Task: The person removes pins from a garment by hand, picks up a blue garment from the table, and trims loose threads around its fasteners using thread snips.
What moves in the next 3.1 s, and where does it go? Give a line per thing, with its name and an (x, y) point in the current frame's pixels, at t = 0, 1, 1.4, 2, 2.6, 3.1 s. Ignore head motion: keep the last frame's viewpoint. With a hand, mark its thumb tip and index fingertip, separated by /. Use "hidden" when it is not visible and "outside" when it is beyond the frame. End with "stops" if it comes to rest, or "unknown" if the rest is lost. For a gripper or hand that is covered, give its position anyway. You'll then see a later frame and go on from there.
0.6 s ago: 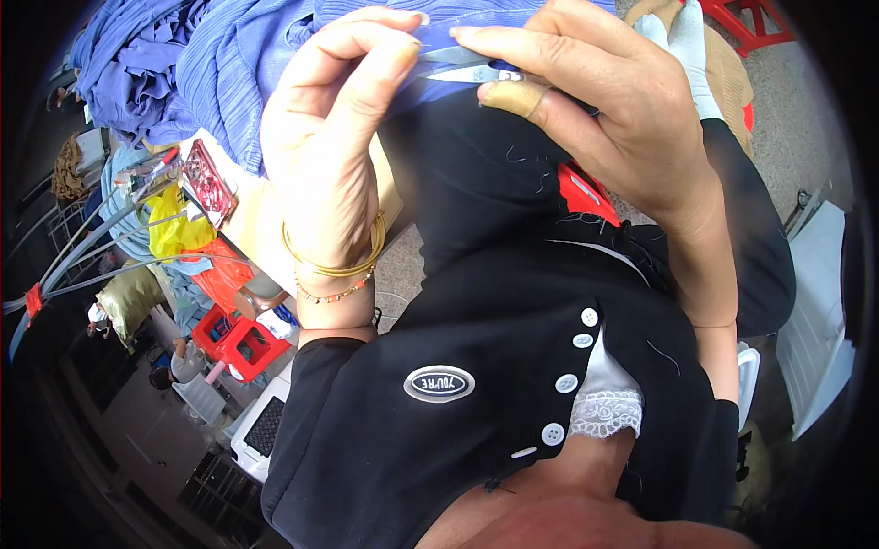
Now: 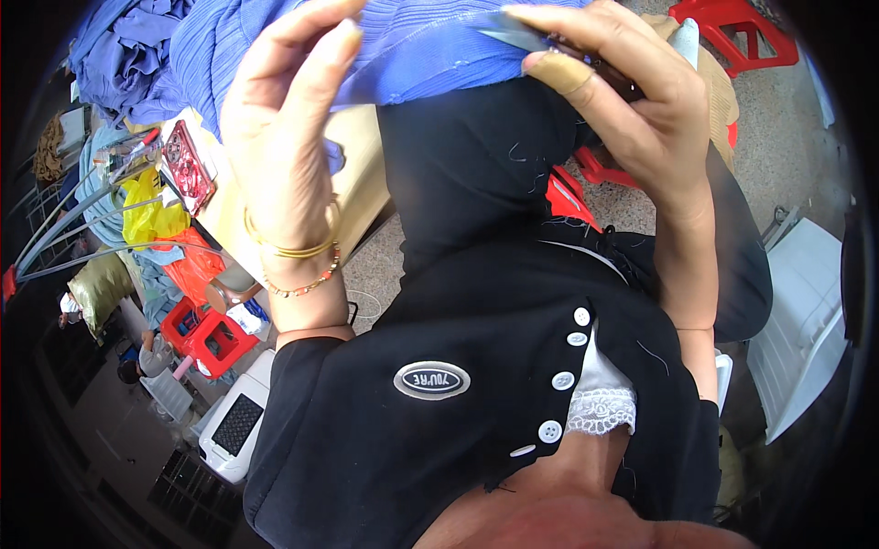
blue pleated garment: (419, 41) (527, 51) (496, 41) (457, 22) (465, 12) (495, 10)
black thread snips: (556, 45) (749, 77) (743, 55) (763, 46) (686, 55) (557, 95)
left hand: (326, 40)/(338, 7) (403, 72)/(418, 59) (364, 43)/(378, 13) (327, 40)/(337, 31) (394, 49)/(388, 13) (445, 56)/(446, 20)
right hand: (530, 73)/(520, 20) (721, 79)/(731, 83) (704, 40)/(710, 50) (744, 50)/(733, 36) outside (530, 103)/(526, 50)

